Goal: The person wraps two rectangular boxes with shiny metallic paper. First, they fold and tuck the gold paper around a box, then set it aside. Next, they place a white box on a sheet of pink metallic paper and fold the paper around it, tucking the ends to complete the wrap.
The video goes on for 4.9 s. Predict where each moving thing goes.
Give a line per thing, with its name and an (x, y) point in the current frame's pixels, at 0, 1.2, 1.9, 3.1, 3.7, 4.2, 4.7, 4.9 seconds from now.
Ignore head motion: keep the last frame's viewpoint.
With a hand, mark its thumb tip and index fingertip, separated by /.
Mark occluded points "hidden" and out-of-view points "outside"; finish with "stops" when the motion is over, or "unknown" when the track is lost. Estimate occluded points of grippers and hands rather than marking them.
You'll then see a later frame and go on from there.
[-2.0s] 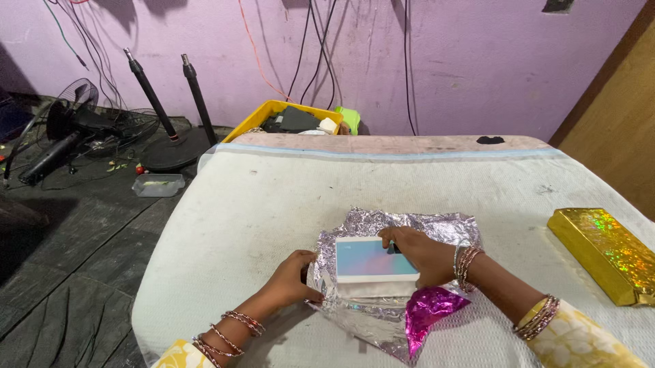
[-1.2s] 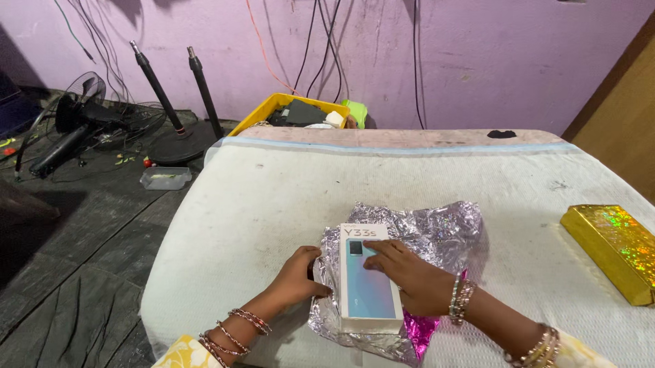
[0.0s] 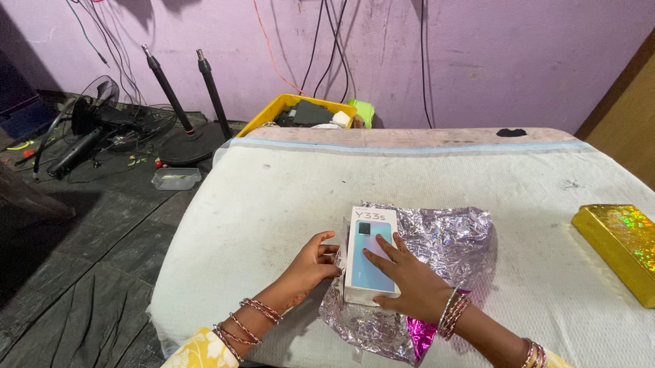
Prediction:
white phone box: (372, 256) (379, 253) (392, 258) (391, 252) (393, 252) (390, 258) (396, 260) (398, 261)
pink and silver metallic wrapping paper: (407, 274) (407, 269) (423, 275) (420, 272) (417, 273) (407, 272) (427, 275) (430, 276)
left hand: (338, 272)/(333, 234) (340, 256)/(342, 259) (365, 249)/(370, 239) (370, 260)/(367, 230) (372, 262)/(366, 231) (377, 263)/(367, 229) (378, 270)/(374, 236) (381, 271)/(379, 234)
right hand: (375, 304)/(363, 247) (357, 303)/(351, 255) (387, 309)/(380, 251) (366, 299)/(362, 276) (361, 325)/(341, 309) (391, 338)/(380, 326) (456, 335)/(447, 294) (488, 324)/(464, 296)

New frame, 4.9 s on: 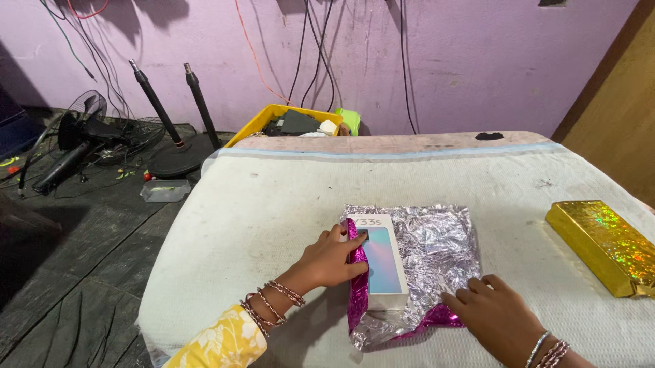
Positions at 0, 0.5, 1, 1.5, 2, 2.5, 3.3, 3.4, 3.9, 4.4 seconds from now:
white phone box: (380, 261) (379, 261) (382, 260) (392, 255) (380, 221) (376, 223) (376, 223) (377, 220) (375, 223) (370, 221)
pink and silver metallic wrapping paper: (411, 274) (410, 279) (412, 284) (418, 281) (382, 252) (373, 252) (378, 254) (379, 253) (374, 259) (373, 258)
left hand: (365, 271)/(362, 236) (365, 271)/(333, 229) (391, 282)/(356, 214) (413, 284)/(391, 211) (353, 239)/(392, 213) (369, 317)/(380, 291) (418, 309)/(440, 292) (420, 310)/(442, 292) (420, 315)/(443, 297) (425, 317)/(446, 295)
right hand: (468, 318)/(445, 293) (466, 338)/(461, 330) (470, 343)/(464, 334) (458, 361)/(451, 346) (425, 294)/(401, 257) (438, 303)/(433, 298) (429, 251)/(421, 238) (406, 242)/(386, 206) (389, 237)/(370, 201) (384, 235)/(365, 191)

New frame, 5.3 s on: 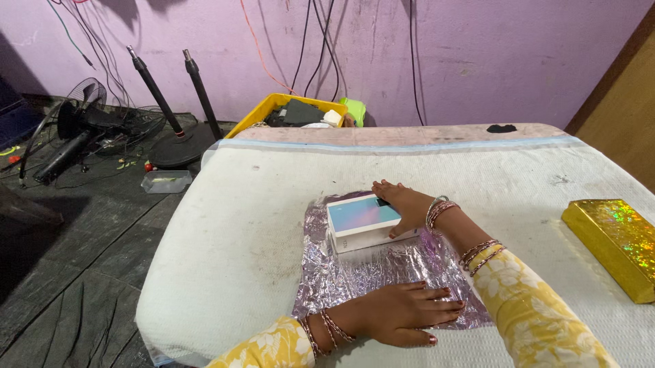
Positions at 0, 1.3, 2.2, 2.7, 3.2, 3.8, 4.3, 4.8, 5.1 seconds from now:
white phone box: (369, 222) (371, 223) (372, 231) (380, 231) (382, 235) (369, 231) (372, 229) (370, 238) (368, 264)
left hand: (433, 341)/(457, 315) (364, 188)/(367, 186) (370, 219)/(375, 193) (377, 238)/(372, 213) (372, 268)/(378, 222) (401, 301)/(417, 297) (424, 336)/(444, 305) (426, 358)/(443, 313) (428, 366)/(440, 317)
right hand: (392, 239)/(372, 187) (374, 253)/(376, 208) (382, 256)/(386, 195) (383, 253)/(391, 207) (388, 256)/(391, 215) (387, 239)/(388, 209) (388, 242)/(368, 204) (389, 260)/(372, 208) (386, 273)/(372, 226)

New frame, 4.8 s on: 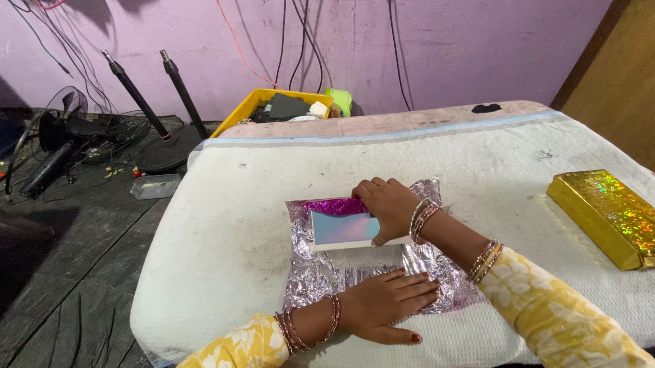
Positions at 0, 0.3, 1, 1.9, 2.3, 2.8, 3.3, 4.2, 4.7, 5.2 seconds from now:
white phone box: (356, 227) (355, 253) (353, 259) (353, 263) (355, 262) (354, 281) hidden hidden hidden hidden
pink and silver metallic wrapping paper: (374, 254) (367, 252) (371, 259) (366, 257) (371, 260) (376, 269) (370, 278) stops
left hand: (417, 339)/(433, 294) (419, 347)/(430, 299) (369, 359)/(388, 315) (362, 341)/(363, 309) (404, 315)/(414, 304) outside/(431, 319) outside/(425, 325) (335, 328)/(342, 302) (331, 320)/(340, 298) (334, 326)/(340, 298)
right hand: (378, 247)/(358, 197) (376, 260)/(358, 215) (382, 261)/(362, 229) (379, 247)/(367, 236) (382, 252)/(368, 239) (391, 285)/(367, 262) (387, 313)/(367, 298) (400, 329)/(385, 303) (373, 326)/(365, 313) (374, 321)/(366, 309)

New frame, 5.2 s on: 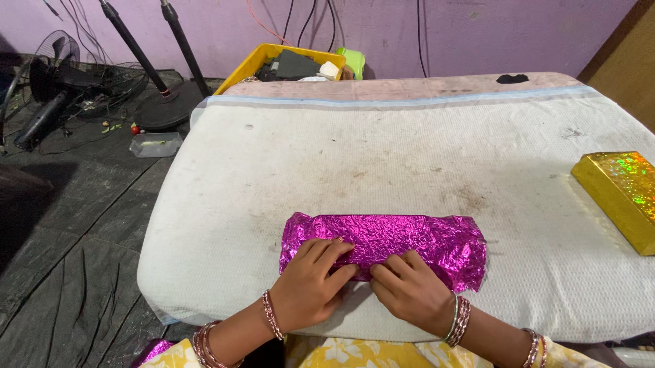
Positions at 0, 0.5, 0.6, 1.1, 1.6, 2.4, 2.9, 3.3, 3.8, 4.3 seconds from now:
pink and silver metallic wrapping paper: (383, 248) (381, 249) (381, 249) (381, 250) (382, 248) (388, 248) (383, 246) (377, 230) (395, 237) (381, 241)
left hand: (344, 293)/(353, 266) (372, 292)/(363, 254) (374, 289)/(364, 254) (373, 277)/(367, 249) (371, 277)/(368, 252) (374, 276)/(366, 216) (367, 278)/(370, 209) (366, 215)/(371, 226) (368, 213)/(397, 233) (343, 242)/(350, 237)
right hand: (384, 291)/(377, 279) (381, 288)/(383, 281) (379, 288)/(385, 281) (380, 285)/(383, 274) (386, 284)/(384, 262) (487, 221)/(483, 192) (517, 230)/(527, 195) (479, 244)/(480, 215) (432, 259)/(424, 243) (425, 273)/(416, 248)

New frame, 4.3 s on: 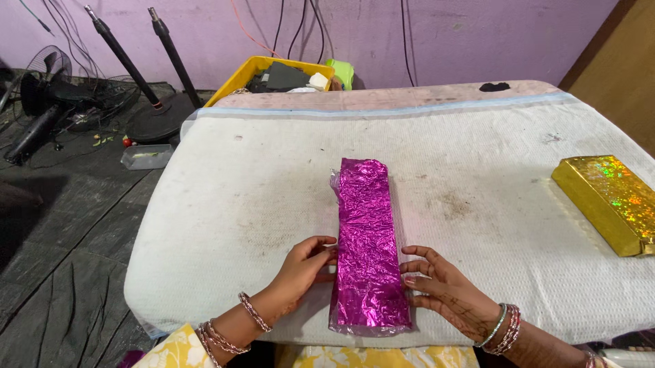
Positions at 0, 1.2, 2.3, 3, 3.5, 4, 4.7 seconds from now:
left hand: (330, 250)/(337, 244) (328, 314)/(327, 288) (342, 337)/(347, 316) (336, 336)/(350, 318) (327, 337)/(333, 325) (332, 304)/(346, 297) (330, 299)/(347, 295)
right hand: (410, 278)/(402, 254) (389, 337)/(375, 297) (385, 325)/(376, 305) (388, 318)/(380, 305) (391, 322)/(374, 302) (391, 329)/(375, 303) (398, 309)/(387, 297)

